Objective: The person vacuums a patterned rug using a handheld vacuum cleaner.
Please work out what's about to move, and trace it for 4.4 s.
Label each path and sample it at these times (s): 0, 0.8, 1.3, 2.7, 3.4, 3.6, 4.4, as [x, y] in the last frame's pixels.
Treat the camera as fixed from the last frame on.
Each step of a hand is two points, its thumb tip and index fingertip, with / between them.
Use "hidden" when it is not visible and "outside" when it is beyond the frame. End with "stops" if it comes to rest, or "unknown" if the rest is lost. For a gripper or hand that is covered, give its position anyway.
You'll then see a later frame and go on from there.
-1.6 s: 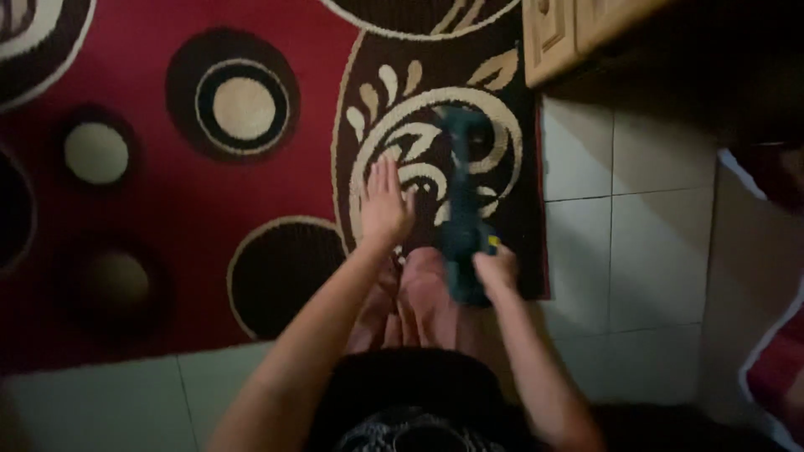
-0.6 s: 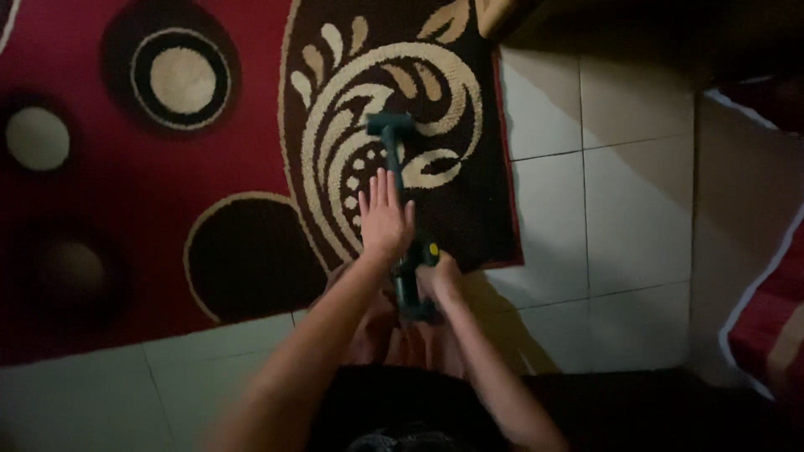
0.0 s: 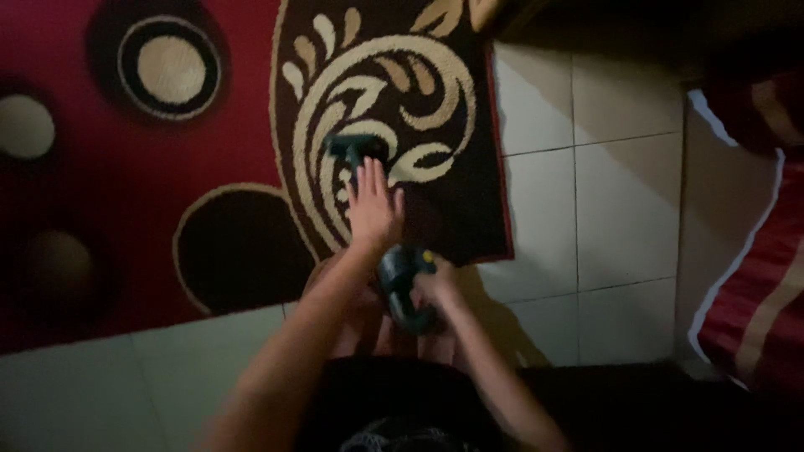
dark green handheld vacuum cleaner: [394, 255] [394, 167] [330, 229] [290, 149] [263, 152] [384, 105] [349, 65]
left hand: [399, 191]/[374, 161] [290, 161]/[257, 134] [307, 171]/[273, 146] [194, 157]/[154, 137] [218, 128]/[180, 102] [185, 130]/[150, 103] [134, 110]/[95, 86]
right hand: [420, 281]/[420, 259] [404, 201]/[408, 198] [345, 240]/[348, 234] [316, 177]/[322, 168] [290, 172]/[294, 164] [385, 146]/[396, 143] [337, 101]/[350, 98]

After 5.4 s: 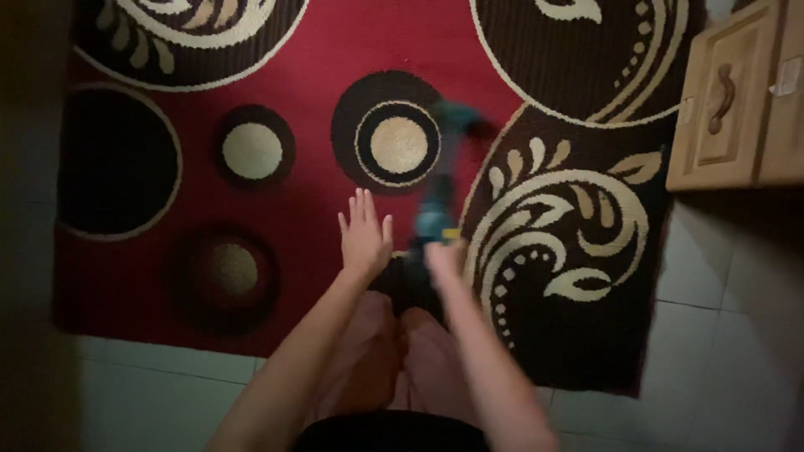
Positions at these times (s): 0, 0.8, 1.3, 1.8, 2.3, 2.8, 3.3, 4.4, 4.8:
dark green handheld vacuum cleaner: [437, 207] [414, 207] [471, 162] [356, 140] [435, 174] [478, 218] [348, 200] [467, 254] [366, 266]
left hand: [389, 219]/[365, 192] [352, 207]/[332, 178] [376, 156]/[352, 124] [350, 137]/[325, 113] [344, 151]/[319, 122] [319, 201]/[300, 173] [329, 210]/[310, 179] [335, 252]/[314, 220] [328, 271]/[306, 239]
right hand: [436, 240]/[444, 240] [419, 239]/[422, 238] [468, 185]/[471, 185] [372, 160]/[381, 165] [438, 205]/[439, 204] [461, 250]/[464, 250] [362, 252]/[366, 249] [461, 291]/[465, 287] [383, 307]/[393, 297]

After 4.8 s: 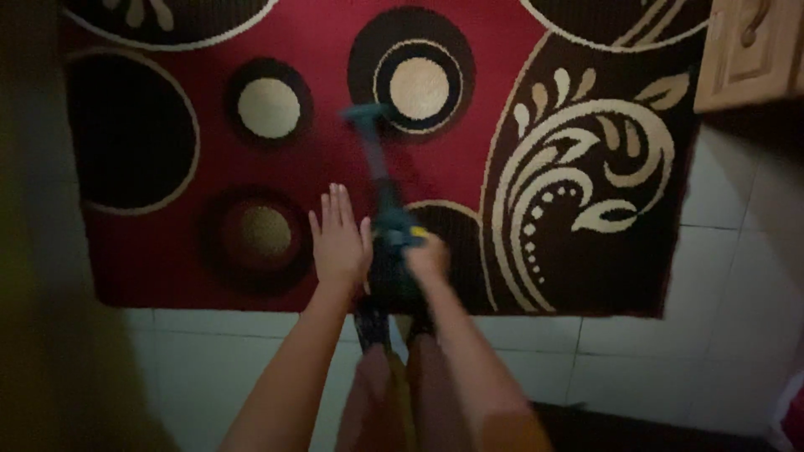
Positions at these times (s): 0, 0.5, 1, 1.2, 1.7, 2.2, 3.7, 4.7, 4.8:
dark green handheld vacuum cleaner: [391, 213] [426, 203] [511, 225] [429, 235] [530, 247] [417, 262] [431, 328] [486, 320] [508, 309]
left hand: [365, 218]/[338, 187] [372, 235]/[350, 204] [370, 240]/[349, 208] [372, 255]/[352, 223] [374, 272]/[353, 242] [384, 273]/[361, 242] [447, 321]/[428, 287] [351, 305]/[330, 274] [334, 303]/[312, 272]
right hand: [413, 251]/[420, 242] [421, 246]/[426, 240] [506, 266]/[511, 260] [434, 277]/[440, 269] [520, 278]/[522, 277] [431, 299]/[433, 291] [442, 351]/[441, 345] [492, 360]/[497, 355] [501, 350]/[501, 350]

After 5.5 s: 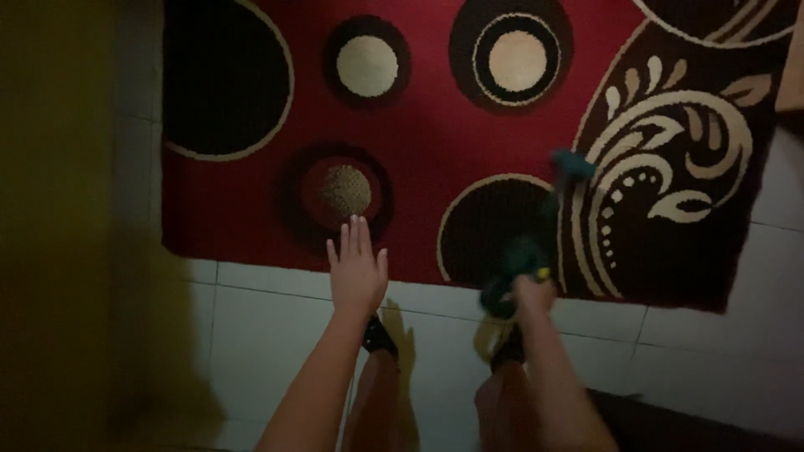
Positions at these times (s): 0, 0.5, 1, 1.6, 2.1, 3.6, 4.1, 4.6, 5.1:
dark green handheld vacuum cleaner: [530, 245] [408, 223] [452, 195] [516, 256] [422, 282] [421, 298] [323, 244] [436, 206] [399, 184]
left hand: [382, 248]/[359, 219] [356, 245]/[335, 214] [384, 219]/[360, 189] [378, 241]/[356, 210] [364, 263]/[341, 232] [373, 273]/[350, 240] [300, 216]/[276, 182] [274, 192]/[253, 161] [282, 158]/[260, 126]
right hand: [522, 282]/[526, 278] [418, 265]/[420, 256] [444, 232]/[450, 228] [506, 285]/[509, 281] [435, 324]/[442, 321] [431, 339]/[433, 337] [325, 268]/[333, 263] [422, 234]/[426, 233] [405, 218]/[417, 213]

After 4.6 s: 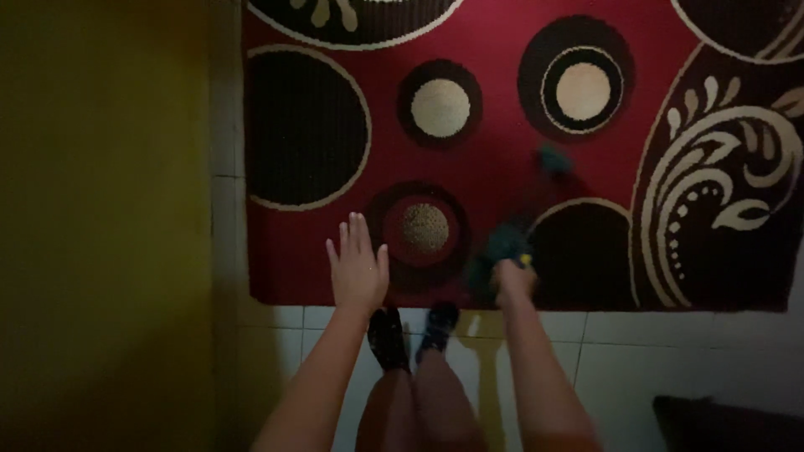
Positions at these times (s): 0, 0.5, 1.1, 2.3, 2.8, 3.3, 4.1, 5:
dark green handheld vacuum cleaner: [510, 234] [472, 215] [408, 197] [362, 183] [489, 217] [435, 267] [418, 231] [345, 315]
left hand: [383, 244]/[357, 216] [389, 212]/[363, 183] [390, 181]/[362, 148] [344, 165]/[320, 133] [353, 212]/[328, 182] [362, 237]/[336, 206] [281, 243]/[255, 215] [277, 294]/[253, 267]
right hand: [500, 262]/[502, 260] [484, 248]/[492, 242] [430, 228]/[437, 220] [363, 210]/[374, 212] [490, 251]/[497, 248] [449, 308]/[459, 298] [402, 264]/[412, 261] [346, 352]/[357, 343]

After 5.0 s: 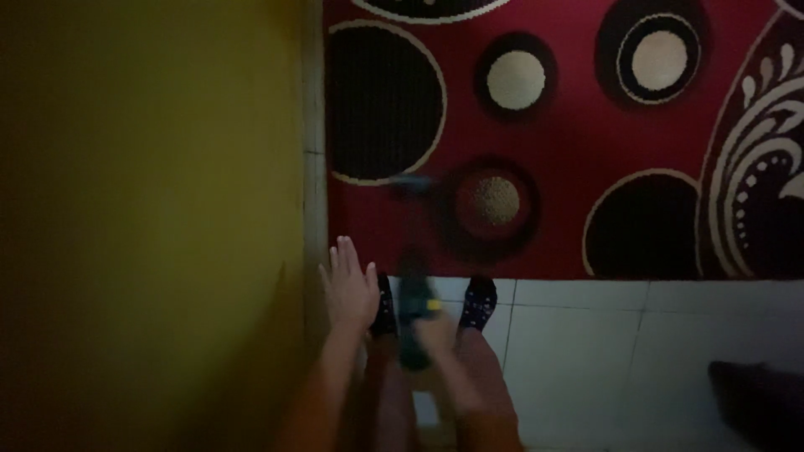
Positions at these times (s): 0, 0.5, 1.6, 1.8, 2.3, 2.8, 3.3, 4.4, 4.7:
dark green handheld vacuum cleaner: [415, 286] [496, 254] [412, 302] [486, 297] [377, 319] [400, 341] [444, 349] [504, 356] [521, 312]
left hand: [370, 263]/[345, 238] [377, 274]/[350, 247] [413, 296]/[389, 268] [393, 296]/[369, 266] [355, 310]/[330, 284] [366, 319]/[344, 293] [382, 329]/[363, 300] [450, 329]/[431, 298] [484, 319]/[465, 286]
right hand: [418, 321]/[426, 313] [501, 282]/[508, 277] [429, 336]/[438, 325] [488, 330]/[495, 321] [391, 351]/[398, 343] [405, 374]/[407, 373] [451, 388]/[466, 377] [520, 383]/[517, 394] [528, 344]/[527, 346]

